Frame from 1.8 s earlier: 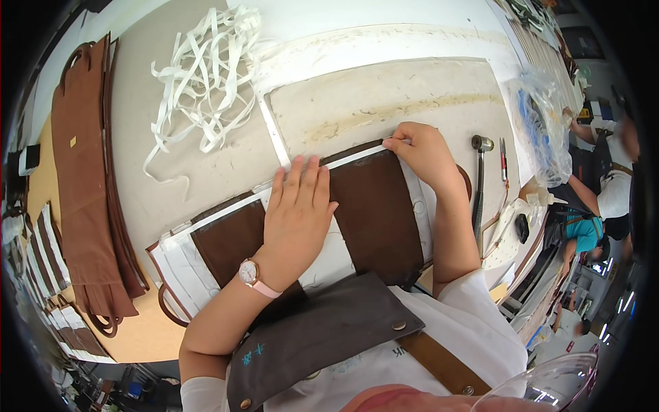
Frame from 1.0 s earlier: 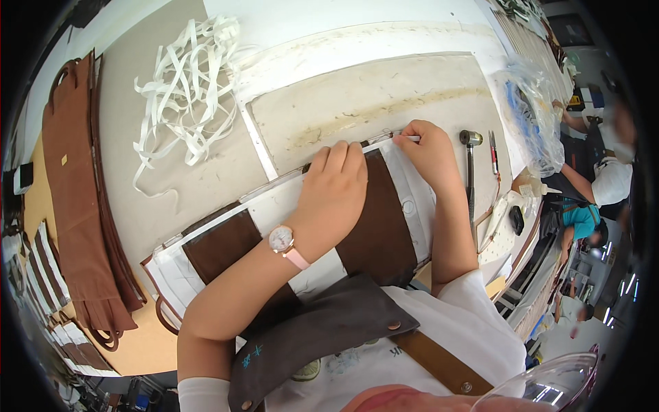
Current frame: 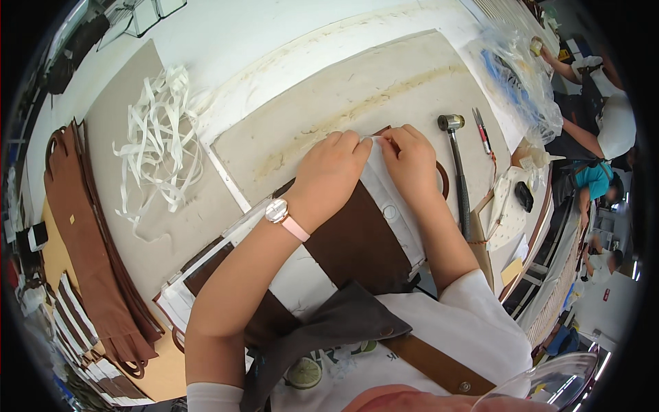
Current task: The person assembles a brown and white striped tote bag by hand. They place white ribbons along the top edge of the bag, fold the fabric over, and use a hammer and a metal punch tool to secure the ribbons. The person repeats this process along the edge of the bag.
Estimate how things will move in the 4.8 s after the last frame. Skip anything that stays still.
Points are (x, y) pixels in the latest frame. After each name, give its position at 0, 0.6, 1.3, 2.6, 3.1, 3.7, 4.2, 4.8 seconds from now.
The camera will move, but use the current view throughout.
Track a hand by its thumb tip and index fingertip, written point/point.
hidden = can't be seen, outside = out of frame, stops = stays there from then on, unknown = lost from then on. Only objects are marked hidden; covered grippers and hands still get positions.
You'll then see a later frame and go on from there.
white ribbon strip: (252, 217) (262, 213) (260, 216) (258, 200) (256, 201) (254, 204) (253, 211) (248, 210)
red-handled thread snips: (483, 133) (483, 133) (483, 133) (483, 133) (483, 133) (483, 133) (479, 124) (483, 117)
left hand: (353, 161)/(367, 146) (379, 137)/(374, 134) (350, 160)/(363, 146) (383, 208)/(380, 170) (389, 193)/(376, 150) (386, 193)/(376, 152) (364, 164)/(363, 136) (360, 132)/(357, 127)
right hand: (384, 142)/(386, 139) (392, 129)/(395, 124) (391, 138)/(390, 132) (377, 118)/(386, 120) (378, 122)/(384, 123) (376, 124)/(382, 125) (472, 130)/(480, 123) (481, 125)/(479, 126)

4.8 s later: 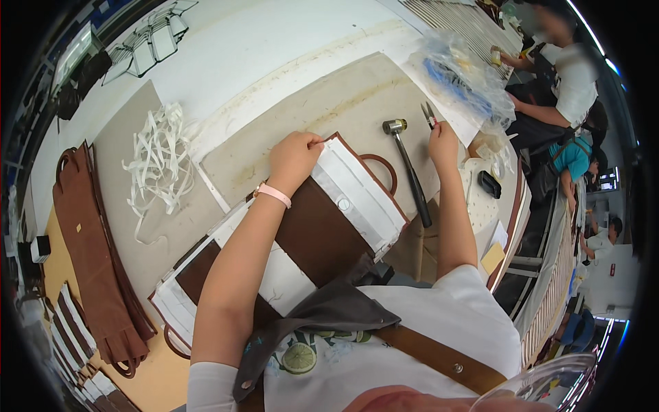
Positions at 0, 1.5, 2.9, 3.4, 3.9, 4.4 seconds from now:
red-handled thread snips: (431, 118) (338, 150) (377, 139) (414, 132) (422, 142) (422, 142)
left hand: (319, 147)/(318, 144) (321, 145)/(317, 145) (322, 157)/(325, 151) (274, 247)/(275, 231) (217, 326)/(206, 312) (202, 309)/(184, 291)
right hand: (432, 126)/(431, 128) (336, 156)/(351, 162) (373, 143)/(388, 148) (392, 156)/(399, 135) (308, 288)/(298, 277) (186, 279)/(175, 275)

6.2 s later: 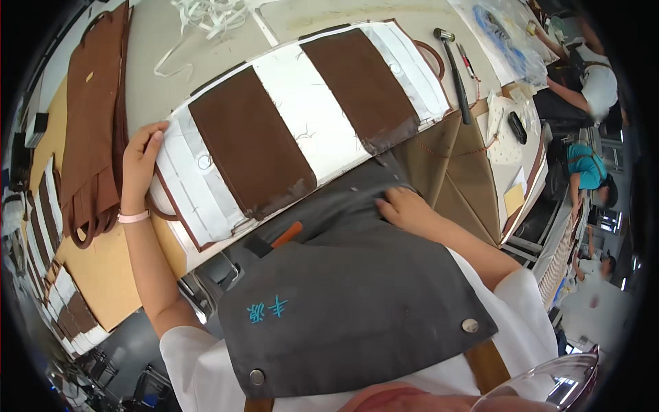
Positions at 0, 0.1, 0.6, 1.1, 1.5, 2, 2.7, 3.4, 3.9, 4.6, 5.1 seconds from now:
black and clear pen: hidden hidden hidden hidden (424, 102) (352, 84) (304, 14) outside stops
left hand: (159, 133)/(164, 125) (159, 133)/(164, 125) (157, 133)/(162, 125) (154, 132)/(160, 123) (172, 130)/(169, 110) (316, 129)/(304, 114) (261, 100)/(269, 127) (264, 33)/(267, 18) stops
right hand: (375, 213)/(382, 204) (385, 206)/(392, 205) (322, 179)/(319, 181) (386, 229)/(378, 219) (480, 95)/(461, 114) (393, 52)/(358, 75) outside/(281, 13) outside/(274, 1) outside/(278, 9) stops

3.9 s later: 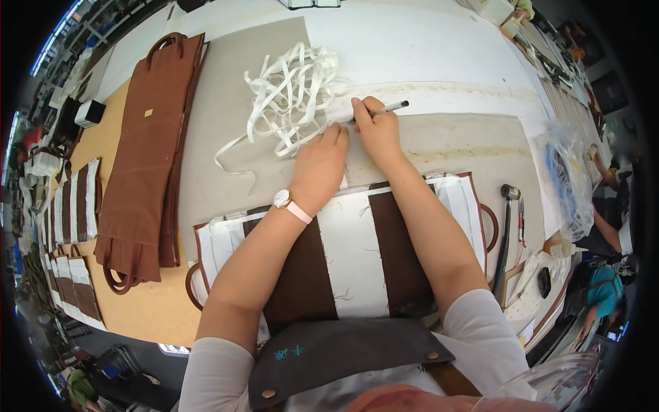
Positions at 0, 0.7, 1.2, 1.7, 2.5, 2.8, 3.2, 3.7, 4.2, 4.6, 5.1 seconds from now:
black and clear pen: (376, 111) (374, 112) (377, 113) (379, 113) (401, 112) (469, 124) (420, 277) (395, 345) (386, 363) (398, 350) hidden
left hand: (334, 152)/(343, 128) (337, 151)/(345, 128) (337, 152)/(346, 128) (335, 150)/(346, 128) (336, 147)/(346, 129) (330, 172)/(341, 120) (350, 279)/(352, 222) (359, 344)/(346, 291) (349, 391)/(368, 372) (351, 385)/(362, 374) (357, 385)/(370, 372)
right hand: (353, 101)/(359, 119) (351, 102)/(357, 118) (355, 101)/(359, 118) (358, 100)/(362, 118) (380, 90)/(375, 112) (441, 86)/(425, 117) (388, 261)/(382, 275) (381, 327)/(348, 311) (386, 371)/(382, 360) (399, 361)/(396, 343) (391, 351)/(384, 343)

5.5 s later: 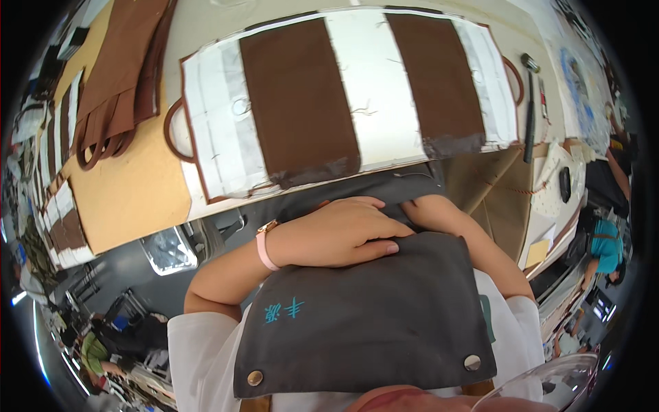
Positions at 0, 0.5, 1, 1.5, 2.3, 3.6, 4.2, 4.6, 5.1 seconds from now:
white ribbon strip: (354, 11) (354, 11) (354, 11) (354, 11) (354, 11) (354, 11) (342, 18) stops
left hand: (395, 250)/(410, 237) (236, 207)/(237, 189) (285, 196)/(295, 175) (284, 195)/(299, 170) (294, 187)/(308, 171) (239, 102)/(216, 66) (218, 93)/(213, 73) (201, 78)/(203, 61) (202, 83)/(205, 68)
right hand: (400, 199)/(398, 201) (404, 191)/(403, 187) (376, 191)/(378, 189) (400, 193)/(395, 190) (388, 203)/(401, 205) (233, 56)/(226, 52) (227, 55)/(220, 53) (234, 59)/(220, 59) (237, 56)/(230, 52)

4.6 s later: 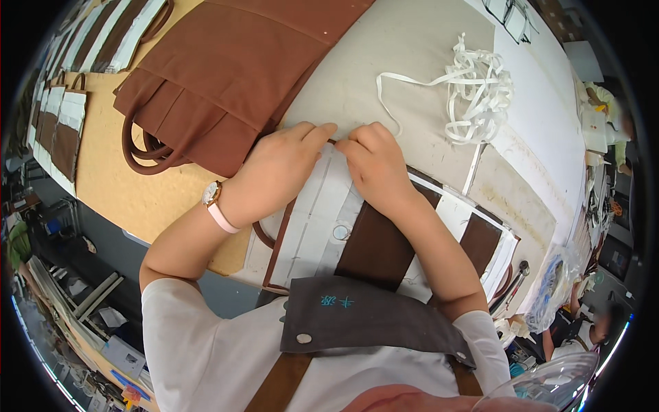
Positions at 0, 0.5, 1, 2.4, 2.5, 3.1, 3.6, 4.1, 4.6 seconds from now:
left hand: (313, 155)/(326, 139) (313, 165)/(324, 150) (313, 160)/(335, 141) (335, 197)/(355, 159) (334, 195)/(354, 157) (328, 192)/(346, 150) (328, 189)/(339, 151) (344, 208)/(366, 165) (345, 198)/(366, 162)
right hand: (350, 157)/(340, 149) (354, 157)/(353, 150) (354, 173)/(347, 153) (365, 157)/(365, 152) (366, 161)/(363, 152) (366, 178)/(363, 161) (357, 179)/(353, 154) (382, 165)/(383, 161) (379, 188)/(380, 178)

